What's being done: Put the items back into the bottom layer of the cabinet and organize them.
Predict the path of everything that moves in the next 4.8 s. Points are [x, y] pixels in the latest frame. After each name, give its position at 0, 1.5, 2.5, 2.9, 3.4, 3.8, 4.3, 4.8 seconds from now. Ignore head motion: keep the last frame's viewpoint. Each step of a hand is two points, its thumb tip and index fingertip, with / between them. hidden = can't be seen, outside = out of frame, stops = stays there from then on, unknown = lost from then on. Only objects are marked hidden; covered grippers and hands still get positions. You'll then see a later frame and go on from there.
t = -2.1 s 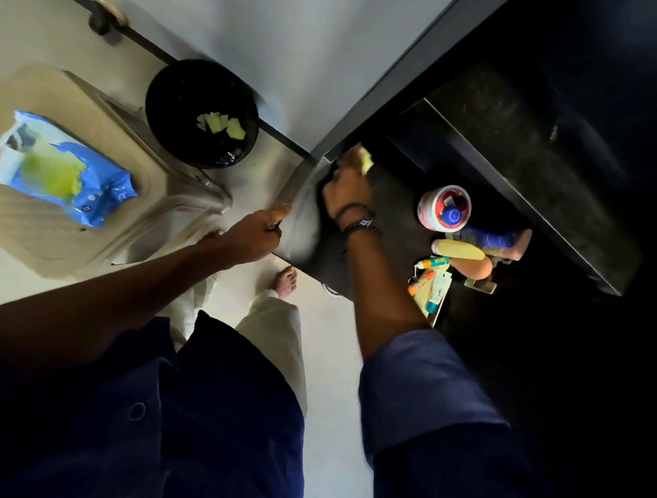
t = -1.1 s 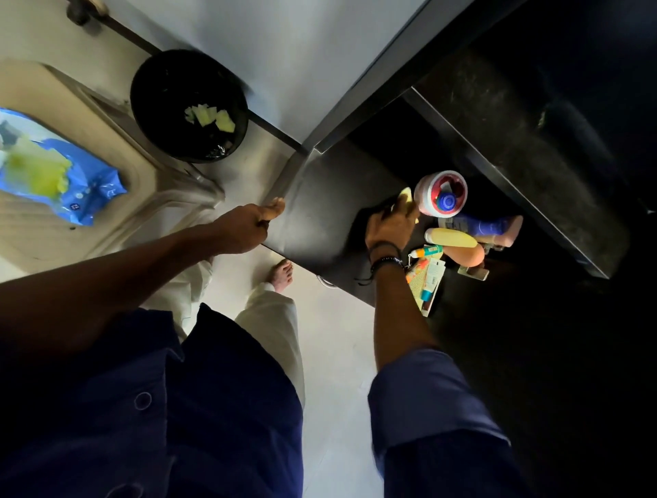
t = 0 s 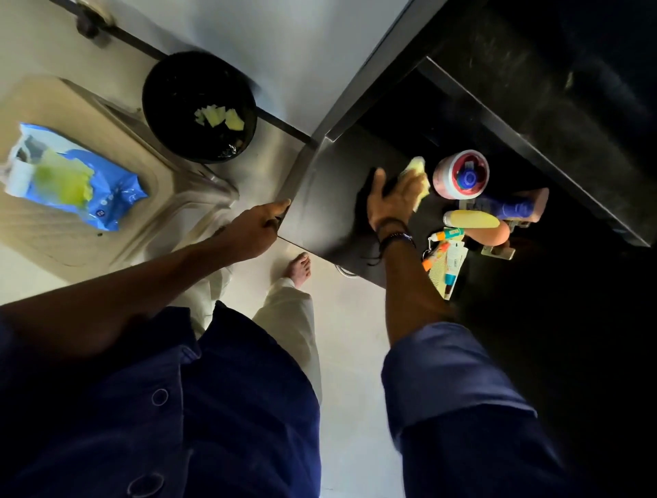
yellow wet wipe: [418, 177] [410, 136] [325, 179] [343, 150] [319, 135] [326, 235] [353, 231] [252, 155]
left hand: [271, 223]/[287, 200] [268, 232]/[278, 213] [269, 225]/[277, 210] [261, 227]/[270, 214] [260, 230]/[270, 214] [278, 231]/[287, 211] [268, 233]/[280, 218] [205, 173]/[208, 165]
right hand: [380, 174]/[414, 174] [390, 158]/[408, 140] [292, 201]/[289, 197] [309, 166]/[313, 166] [311, 164]/[315, 156] [323, 255]/[319, 245] [341, 248]/[346, 238] [233, 159]/[236, 155]

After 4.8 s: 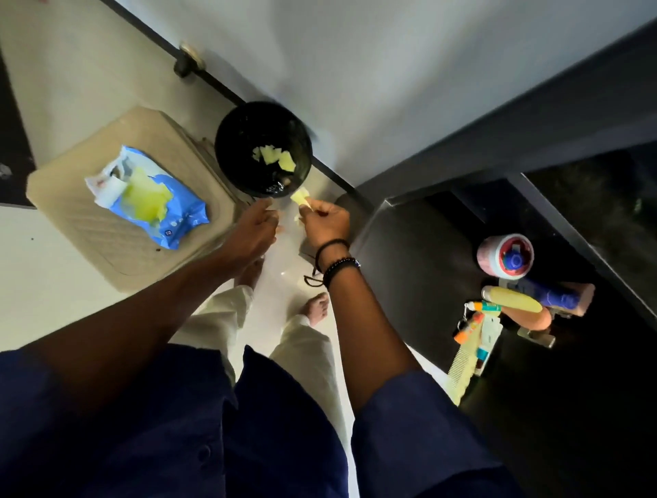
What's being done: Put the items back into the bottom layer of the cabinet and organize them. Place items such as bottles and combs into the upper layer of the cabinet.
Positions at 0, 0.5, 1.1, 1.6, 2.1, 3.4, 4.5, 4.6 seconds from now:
yellow wet wipe: [301, 197] [277, 151] [272, 159] [272, 159] [272, 159] hidden hidden hidden
left hand: [277, 217]/[278, 209] [227, 188]/[227, 174] [336, 246]/[341, 240] [495, 307]/[500, 278] [489, 315]/[480, 288] unknown
right hand: [301, 208]/[304, 203] [272, 158]/[286, 152] [356, 267]/[387, 248] [553, 329]/[591, 331] [570, 301]/[567, 293] unknown

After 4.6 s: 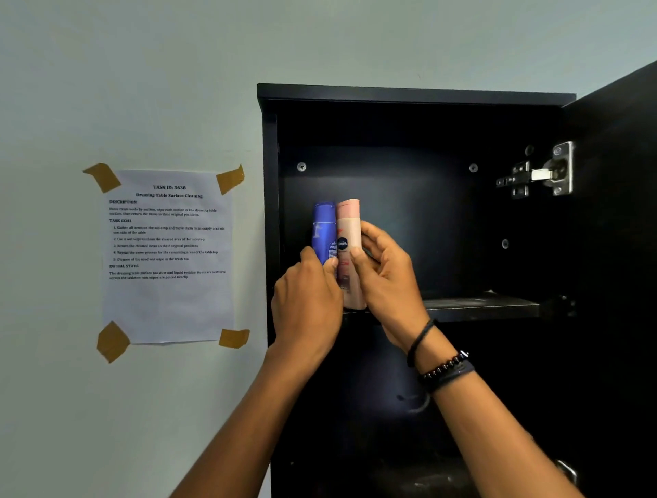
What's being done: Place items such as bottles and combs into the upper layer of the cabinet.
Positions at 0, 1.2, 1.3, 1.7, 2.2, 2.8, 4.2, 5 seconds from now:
blue lotion bottle: [324, 246] [294, 255] [295, 256] [297, 253] [296, 254] [295, 269] stops
pink lotion bottle: [350, 254] [313, 257] [314, 257] [314, 255] [313, 255] [313, 267] stops
left hand: [335, 253]/[317, 250] [302, 283]/[267, 231] [304, 284]/[266, 235] [302, 270]/[265, 242] [300, 282]/[268, 252] [283, 326]/[266, 285] outside outside
right hand: [352, 249]/[350, 222] [313, 287]/[321, 268] [311, 287]/[321, 267] [315, 280]/[323, 264] [312, 287]/[322, 277] [323, 304]/[333, 294] outside outside

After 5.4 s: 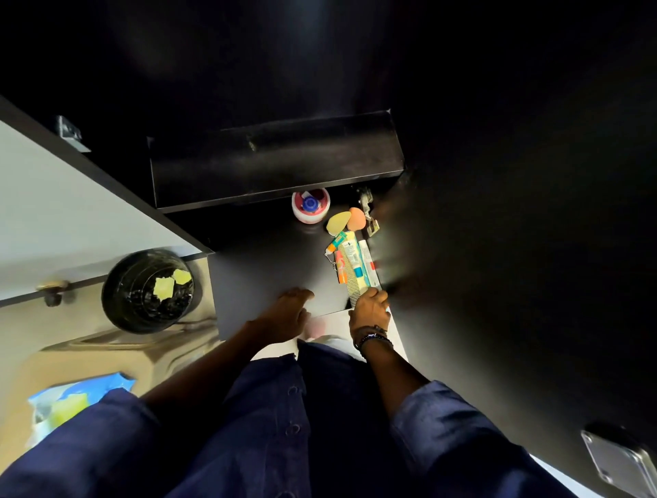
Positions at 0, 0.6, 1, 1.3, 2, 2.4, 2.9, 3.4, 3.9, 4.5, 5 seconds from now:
yellow and teal comb bunch: [354, 278] [356, 270] [367, 285] [336, 297] [269, 217] outside outside outside outside stops
left hand: [306, 310]/[309, 292] [300, 308]/[302, 291] [295, 322]/[300, 303] [277, 314]/[271, 279] [127, 213]/[111, 175] unknown
right hand: [348, 322]/[367, 309] [352, 307]/[367, 299] [376, 326]/[388, 321] [343, 354]/[351, 343] [350, 274]/[360, 243] [474, 20]/outside outside outside outside [307, 262]/[325, 233] [335, 291]/[345, 269]

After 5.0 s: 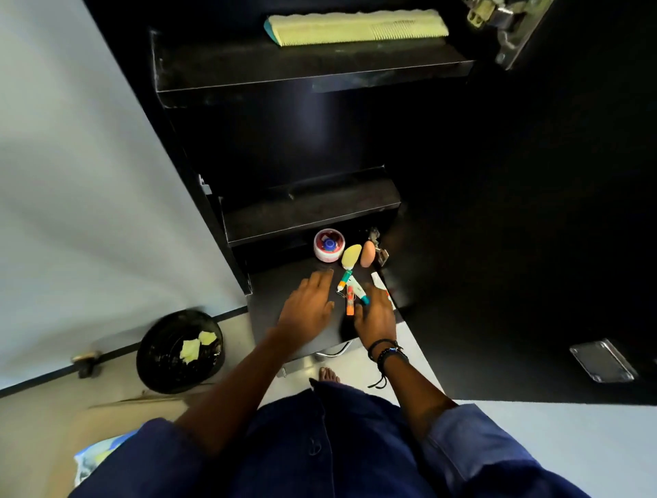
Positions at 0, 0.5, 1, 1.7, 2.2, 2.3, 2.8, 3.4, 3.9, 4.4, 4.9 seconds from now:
yellow tube with white cap: [351, 256] [351, 256] [356, 261] [332, 248] [307, 190] [304, 185] [295, 177] [300, 168] stops
peach cosmetic tube: [368, 254] hidden hidden [354, 244] [339, 189] [335, 182] [319, 176] [318, 166] stops
left hand: [331, 300]/[328, 267] [357, 263]/[354, 241] [351, 257]/[354, 253] [336, 244]/[332, 238] [307, 183]/[301, 169] [302, 176]/[299, 167] [297, 182]/[285, 164] [297, 193]/[295, 185] [305, 199]/[292, 181] [300, 251]/[278, 211] [281, 269]/[278, 211]
right hand: [361, 306]/[366, 287] [370, 267]/[369, 240] [370, 258]/[366, 250] [350, 248]/[349, 233] [342, 196]/[341, 170] [338, 189]/[335, 162] [322, 186]/[325, 160] [317, 187]/[325, 179] [325, 198]/[331, 178] [337, 270]/[352, 253] [317, 255]/[332, 252]

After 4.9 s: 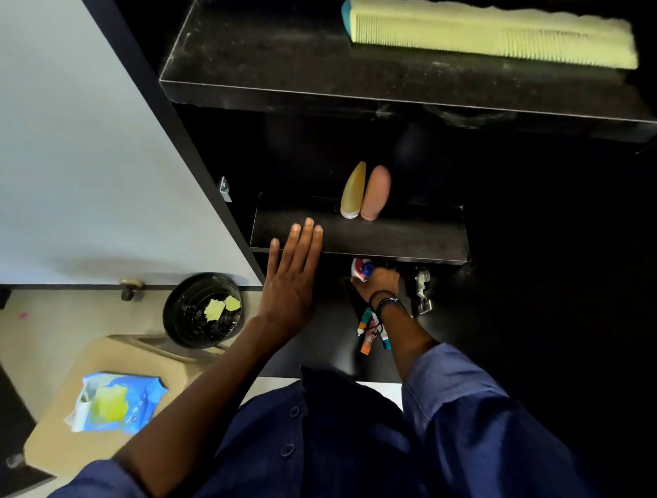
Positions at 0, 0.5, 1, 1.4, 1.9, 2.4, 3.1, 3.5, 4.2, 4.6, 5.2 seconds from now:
round red and white jar: [362, 270] [359, 276] [335, 282] [314, 282] [306, 237] [293, 208] [283, 204] stops
small blue and teal balm jar: [368, 269] [363, 277] [337, 286] [309, 283] [304, 237] [326, 206] [281, 101] [295, 47] [288, 28] [288, 28] hidden
left hand: [299, 291]/[314, 229] [299, 296]/[317, 230] [321, 309]/[321, 236] [324, 308]/[308, 246] [318, 266]/[288, 210] [301, 235]/[290, 206] [272, 227]/[268, 207] [275, 238]/[267, 218] [306, 263]/[306, 243] [328, 341]/[334, 309] [366, 347]/[363, 323]
right hand: [351, 277]/[369, 277] [346, 288]/[369, 271] [315, 299]/[341, 276] [294, 305]/[315, 278] [285, 249]/[304, 227] [307, 218]/[321, 192] [279, 125]/[265, 86] [279, 92]/[280, 27] [338, 227]/[340, 196] [379, 322]/[382, 306] [397, 350]/[410, 335]

